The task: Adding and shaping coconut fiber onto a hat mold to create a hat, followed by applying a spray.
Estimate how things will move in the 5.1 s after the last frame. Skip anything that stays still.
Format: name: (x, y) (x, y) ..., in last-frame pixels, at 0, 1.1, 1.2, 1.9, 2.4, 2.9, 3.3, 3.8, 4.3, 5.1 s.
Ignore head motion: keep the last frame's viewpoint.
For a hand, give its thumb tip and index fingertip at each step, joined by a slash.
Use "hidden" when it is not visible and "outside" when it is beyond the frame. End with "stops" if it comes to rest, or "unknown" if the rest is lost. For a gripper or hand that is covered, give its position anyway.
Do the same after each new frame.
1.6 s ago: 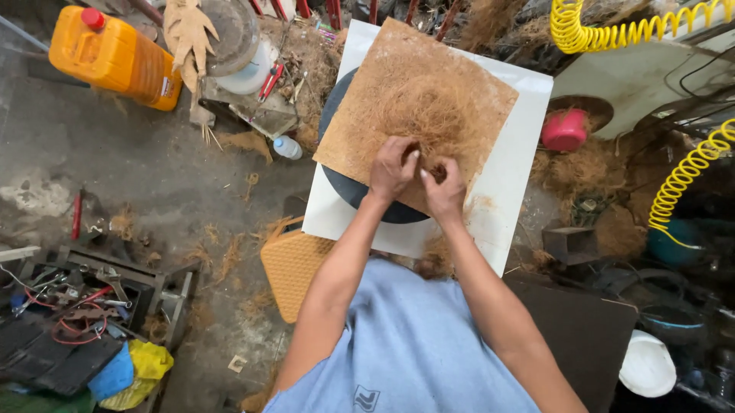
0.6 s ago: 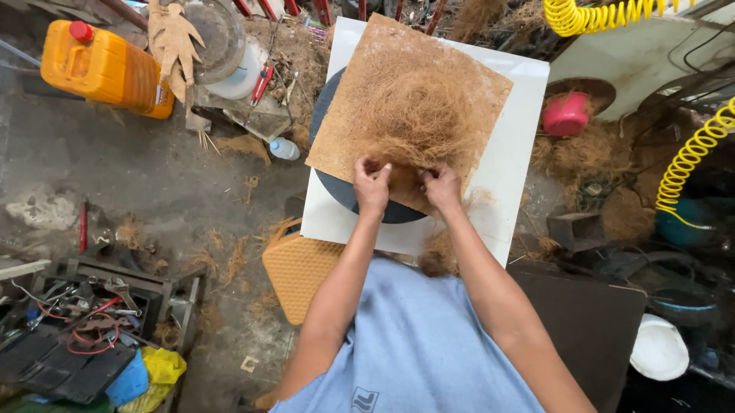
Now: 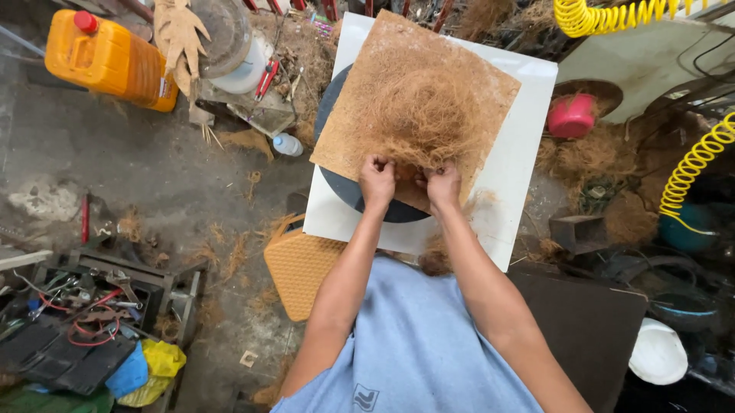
large coconut fiber bunch: (436, 249) (436, 249) (436, 249) (462, 242) (517, 238) (523, 244) (529, 240) (550, 242) (532, 236) (553, 196)
left hand: (389, 162)/(386, 162) (432, 162)/(387, 133) (432, 165)/(383, 133) (462, 266)/(453, 229) (492, 252)/(496, 226) (502, 255)/(497, 237) (506, 252)/(496, 242) (536, 253)/(513, 245) (494, 252)/(485, 248) (548, 198)/(537, 196)
right hand: (426, 167)/(429, 164) (429, 140)/(439, 140) (430, 141)/(439, 139) (466, 240)/(462, 235) (513, 230)/(508, 227) (508, 215)/(504, 215) (520, 211)/(510, 207) (532, 211)/(523, 208) (528, 194)/(523, 193) (565, 194)/(562, 189)

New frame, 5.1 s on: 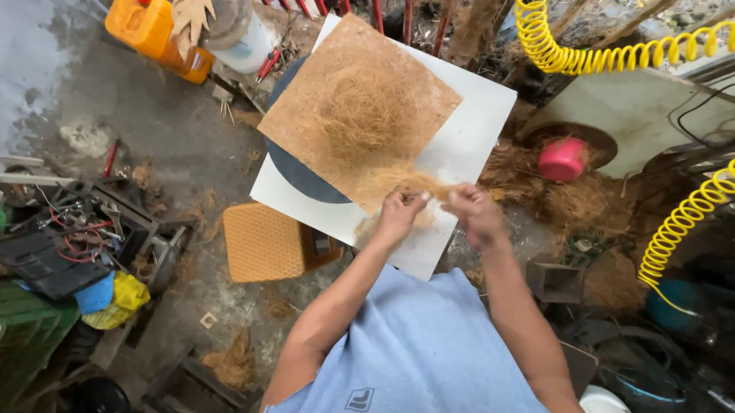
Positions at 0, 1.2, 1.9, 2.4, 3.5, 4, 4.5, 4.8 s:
large coconut fiber bunch: (413, 184) (408, 190) (397, 202) (404, 206) (509, 204) (445, 201) (411, 205) (387, 195)
left hand: (431, 194)/(426, 193) (408, 201)/(394, 180) (395, 184)/(388, 170) (396, 190)/(389, 189) (325, 203)/(324, 216) (304, 219)/(307, 210) (276, 113)/(269, 99) (271, 126)/(263, 113)
right hand: (448, 195)/(449, 190) (417, 205)/(420, 198) (411, 219)/(410, 200) (412, 216)/(412, 196) (523, 207)/(521, 195) (458, 205)/(460, 200) (425, 218)/(427, 214) (403, 202)/(407, 197)

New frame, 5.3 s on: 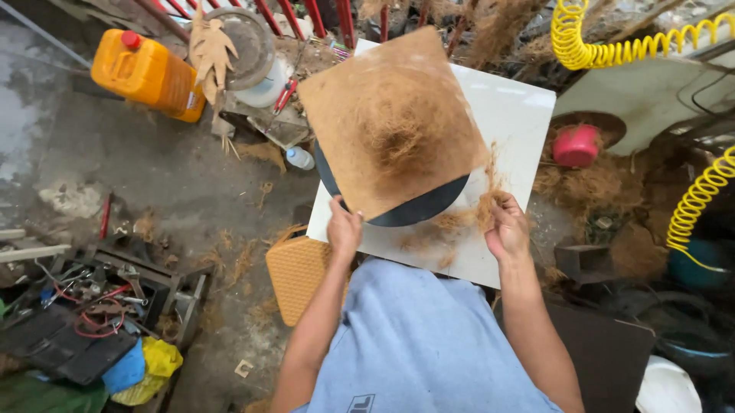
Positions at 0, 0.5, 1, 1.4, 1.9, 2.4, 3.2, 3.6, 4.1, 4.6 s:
fiber-covered hat mold on square board: (393, 123) (380, 119) stops
large coconut fiber bunch: (488, 203) (429, 175) (385, 146) (385, 144) (380, 149) (379, 150) (382, 149) (382, 136) stops
left hand: (358, 214)/(341, 198) (379, 219)/(361, 204) (372, 155)/(371, 149) (372, 155)/(366, 146) (363, 167)/(360, 161) (359, 159)/(358, 155) (367, 165)/(351, 145) (383, 150)/(373, 136) (379, 143)/(378, 137) (369, 138)/(370, 139)
right hand: (490, 200)/(495, 194) (433, 174)/(438, 167) (401, 151)/(406, 146) (391, 160)/(398, 149) (394, 166)/(401, 152) (399, 160)/(403, 153) (402, 162)/(405, 157) (395, 142)/(396, 133) (392, 141)/(388, 139) (392, 139)/(388, 131)

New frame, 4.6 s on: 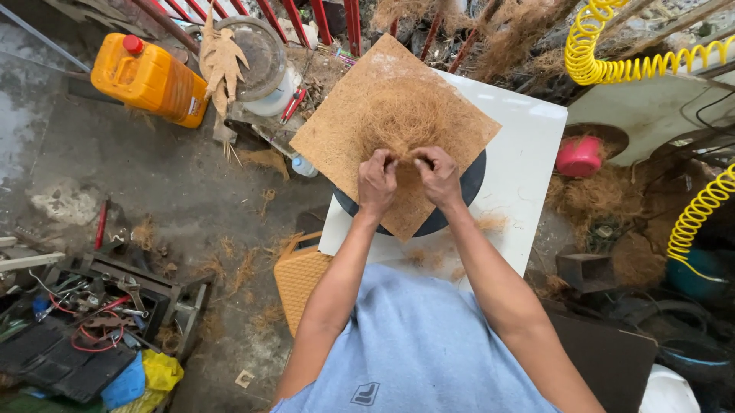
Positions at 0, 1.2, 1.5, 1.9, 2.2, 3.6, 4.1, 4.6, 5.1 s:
wispy coconut fiber bunch: (489, 223) (489, 223) (489, 223) (489, 223) (489, 223) (503, 231) (579, 259) (653, 254) (615, 241)
tiny coconut fiber scrap: hidden (430, 155) (489, 132) (536, 150) (511, 161) stops
left hand: (394, 159)/(395, 160) (407, 157)/(415, 133) (409, 159)/(412, 135) (388, 182)/(364, 162) (391, 176)/(380, 169) (466, 272)/(476, 246) (492, 244)/(496, 232) (452, 252)/(448, 251) (439, 242)/(436, 233)
right hand: (416, 158)/(412, 151) (437, 153)/(433, 147) (487, 133)/(488, 132) (526, 163)/(542, 151) (407, 188)/(417, 178) (486, 248)/(482, 231) (510, 249)/(504, 229) (573, 229)/(566, 222) (563, 213)/(561, 208)

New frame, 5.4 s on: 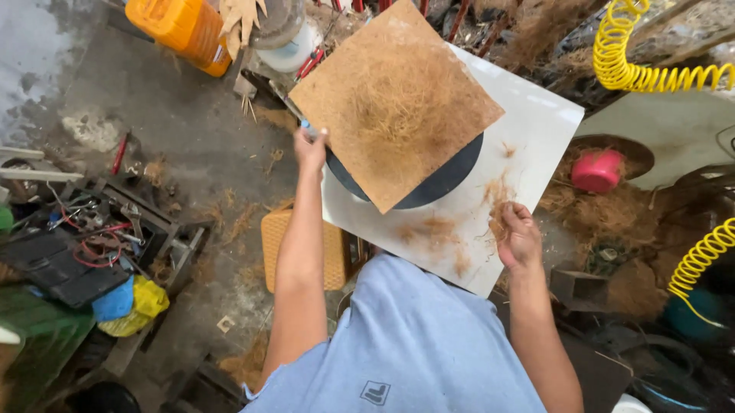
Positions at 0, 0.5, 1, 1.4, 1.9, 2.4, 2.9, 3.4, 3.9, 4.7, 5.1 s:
fiber-covered hat mold on square board: (395, 103) (394, 132) (387, 132) stops
dark round turntable: (403, 131) (418, 144) (414, 139) stops
wispy coconut fiber bunch: (497, 204) (469, 176) (403, 181) (369, 175) (358, 177) (350, 173) (358, 168) (370, 173) (363, 169) (343, 149) (328, 152)
left hand: (324, 133)/(310, 130) (389, 198)/(375, 200) (396, 239)/(395, 236) (386, 192)/(384, 187) (366, 196)/(366, 194) (358, 181)/(361, 179) (378, 186)/(367, 169) (365, 182)/(359, 171) (371, 192)/(357, 168) (350, 156)/(349, 151) (353, 157)/(351, 148)
right hand: (509, 205)/(510, 205) (472, 188)/(479, 184) (421, 185)/(425, 176) (399, 186)/(402, 176) (394, 184)/(399, 172) (397, 175)/(399, 170) (404, 171)/(407, 167) (410, 186)/(414, 179) (409, 178)/(411, 182) (439, 178)/(448, 162) (371, 156)/(374, 156)

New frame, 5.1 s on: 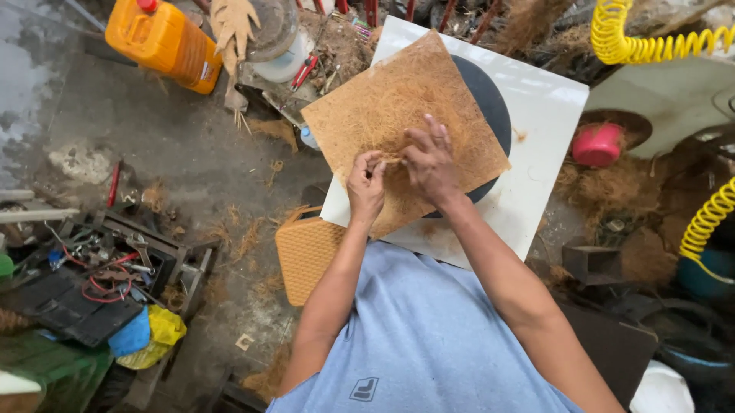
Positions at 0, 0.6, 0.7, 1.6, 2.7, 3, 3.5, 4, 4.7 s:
fiber-covered hat mold on square board: (404, 131) (404, 131) (404, 131) (404, 131) (413, 143) (418, 149) (429, 154) stops
dark round turntable: (431, 135) (431, 135) (431, 135) (431, 135) (437, 138) (440, 134) (456, 150) stops
small loose coconut fiber bunch: (438, 232) (438, 232) (438, 232) (438, 232) (462, 235) (464, 244) (502, 241) (539, 245) (521, 244)
left hand: (382, 160)/(379, 151) (400, 178)/(410, 177) (398, 169)/(413, 165) (391, 169)/(407, 171) (378, 209)/(372, 205) (401, 228)/(393, 216) (448, 275)/(442, 261) (530, 271)/(510, 245) (515, 249)/(513, 245)
right hand: (400, 157)/(403, 157) (413, 148)/(413, 149) (433, 161)/(430, 154) (435, 189)/(434, 184) (471, 232)/(470, 223) (468, 255)/(466, 243) (513, 241)/(512, 233) (551, 253)/(557, 245) (530, 237)/(532, 231)

